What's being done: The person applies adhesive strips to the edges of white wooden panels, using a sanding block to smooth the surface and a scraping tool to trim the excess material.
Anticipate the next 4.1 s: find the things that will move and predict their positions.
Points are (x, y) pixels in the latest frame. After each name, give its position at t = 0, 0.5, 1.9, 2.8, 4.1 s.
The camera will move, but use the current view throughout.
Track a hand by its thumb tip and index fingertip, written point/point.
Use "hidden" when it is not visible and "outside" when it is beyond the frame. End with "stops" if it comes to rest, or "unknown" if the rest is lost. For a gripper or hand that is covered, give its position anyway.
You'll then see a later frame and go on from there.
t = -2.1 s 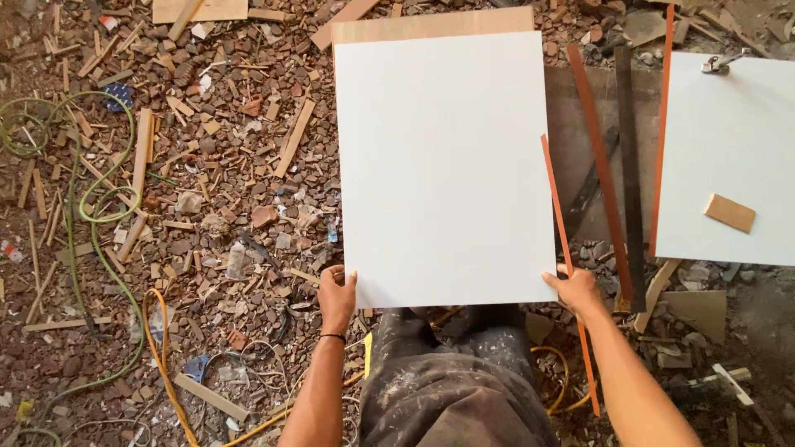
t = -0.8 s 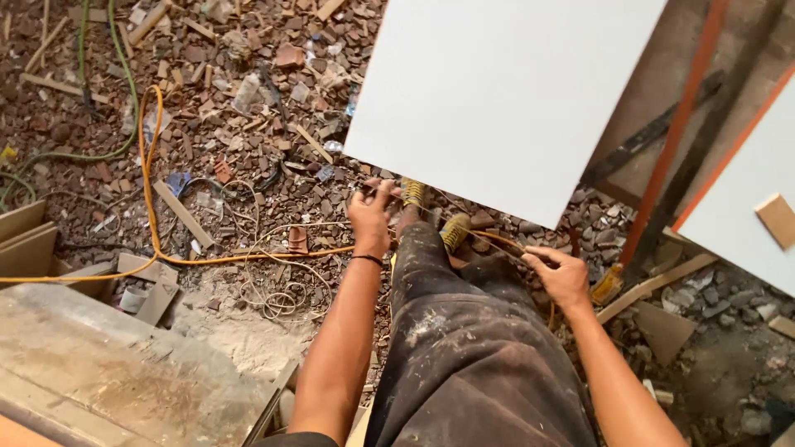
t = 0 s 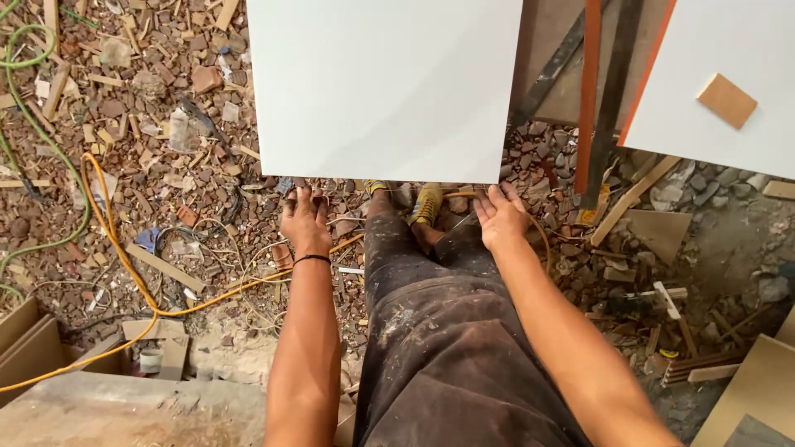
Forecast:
left hand: (301, 190)/(298, 190) (302, 186)/(300, 187) (303, 177)/(303, 181) stops

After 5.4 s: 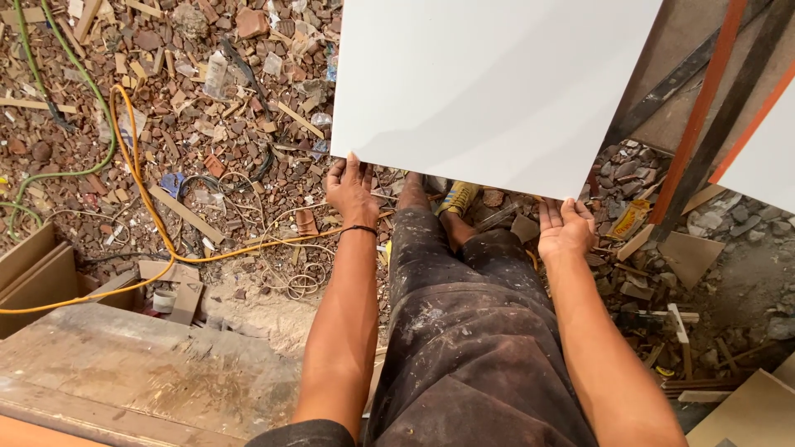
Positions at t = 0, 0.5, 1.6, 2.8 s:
small brown sanding block: outside outside outside (776, 209)
left hand: (349, 156)/(345, 160) (389, 149)/(379, 157) (349, 151)/(346, 162) (326, 161)/(317, 174)
right hand: (567, 199)/(574, 200) (526, 191)/(522, 190) (487, 174)/(484, 173) (746, 220)/(759, 220)

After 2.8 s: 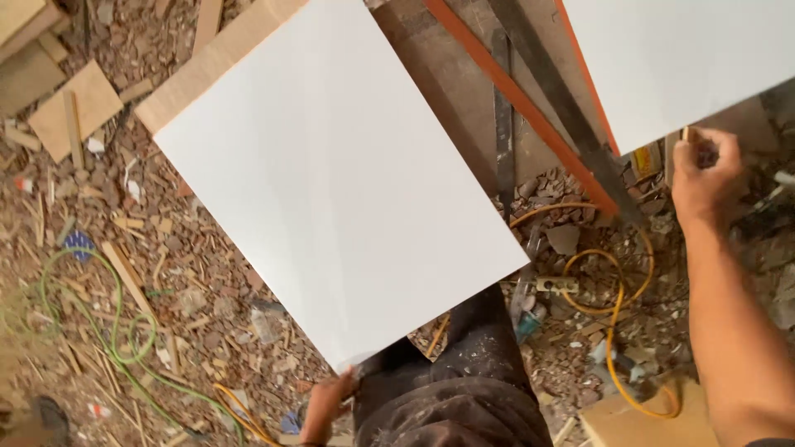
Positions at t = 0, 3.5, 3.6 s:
small brown sanding block: (687, 139) (491, 294) (498, 290)
left hand: (349, 368)/(353, 380) (515, 244)/(518, 219) (515, 243)/(518, 220)
right hand: (683, 152)/(695, 141) (495, 281)/(492, 280) (505, 276)/(502, 275)

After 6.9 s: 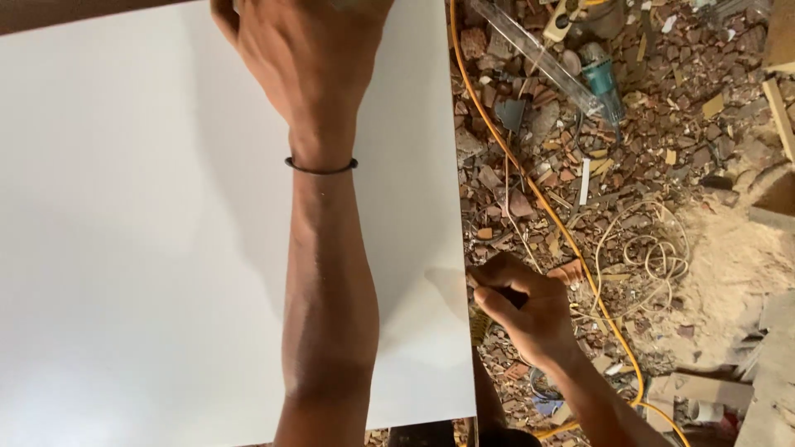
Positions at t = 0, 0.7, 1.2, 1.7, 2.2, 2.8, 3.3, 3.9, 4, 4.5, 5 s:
white wooden panel: (211, 223) (211, 223) (211, 223) (211, 223) (211, 223) (228, 194) (222, 184) (219, 170) (221, 157) (85, 165) (256, 258)
small brown sanding block: (478, 288) (481, 55) (513, 60) (637, 323) (686, 230) (514, 223) (513, 226) (609, 228) (635, 206) outside outside
right hand: (479, 290)/(476, 290) (469, 19)/(470, 33) (518, 17)/(507, 33) (649, 331)/(635, 330) (659, 256)/(647, 237) (471, 238)/(474, 223) (466, 244)/(470, 225) (527, 272)/(537, 256) (542, 257)/(554, 231) outside outside

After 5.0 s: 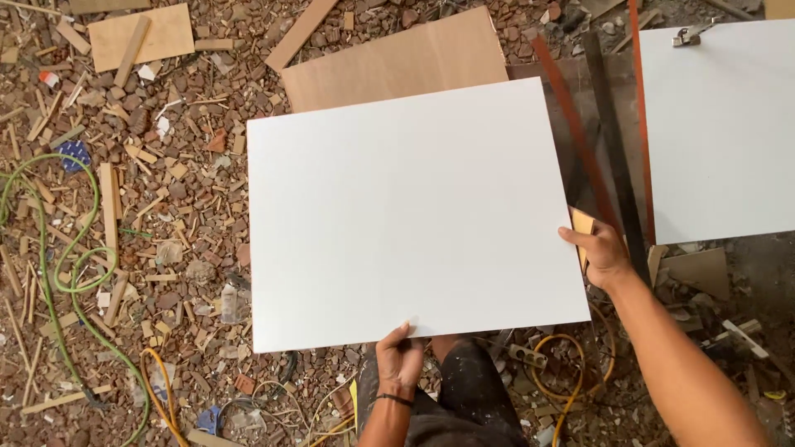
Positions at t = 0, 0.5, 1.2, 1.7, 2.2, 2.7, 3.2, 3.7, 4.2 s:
small brown sanding block: (581, 231) (572, 221) (555, 240) (557, 235) (512, 239) stops
orange edge strip with dark back: (574, 130) (574, 130) (574, 130) (574, 130) (574, 130) (574, 130) (574, 130) (628, 182) (631, 152)
dark-backed edge strip: (614, 149) (614, 149) (614, 149) (614, 149) (614, 149) (614, 149) (690, 180) (648, 204) (725, 212)
left hand: (403, 325)/(403, 314) (424, 324)/(426, 320) (398, 323)/(404, 321) (411, 322)/(416, 322) (405, 341)/(405, 341) (416, 348)/(413, 349) (459, 344)/(451, 340) (590, 281)/(577, 284) (591, 283)/(571, 239)
right hand: (562, 232)/(558, 218) (558, 225)/(563, 206) (542, 242)/(550, 223) (552, 234)/(557, 216) (546, 228)/(556, 215) (638, 274)/(651, 269) (649, 274)/(653, 266) (591, 295)/(594, 287) (664, 323)/(660, 312)

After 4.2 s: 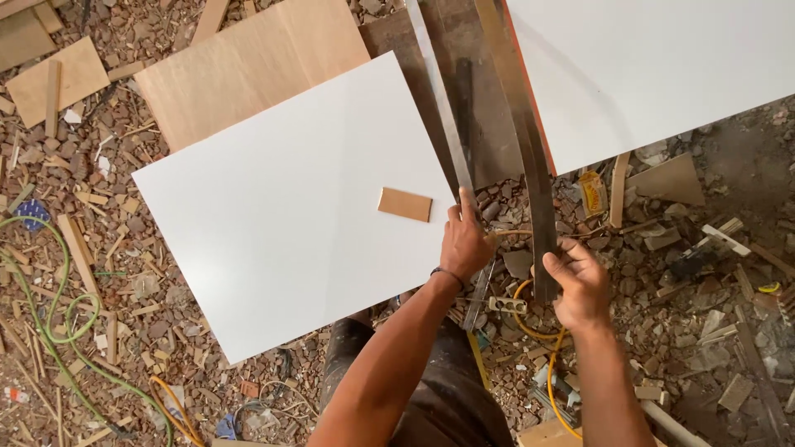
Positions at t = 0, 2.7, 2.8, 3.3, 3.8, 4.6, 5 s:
orange edge strip with dark back: (441, 93) (207, 214) (210, 195) (462, 87) (496, 92) (491, 171) (491, 171)
dark-backed edge strip: (528, 137) (436, 90) stops
orange edge strip with dark back: hidden hidden hidden (727, 321) (694, 222) (305, 325) (332, 347)
left hand: (485, 230)/(458, 191) (219, 342)/(230, 344) (241, 326)/(253, 326) (471, 206)/(482, 213) (514, 186)/(504, 187) (304, 316)/(305, 314) (312, 350)/(311, 343)
right hand: (547, 256)/(546, 246) (683, 289)/(685, 289) (687, 292)/(689, 292) (670, 337)/(676, 334) (629, 362)/(619, 339) (434, 345)/(442, 325) (440, 315)/(451, 303)

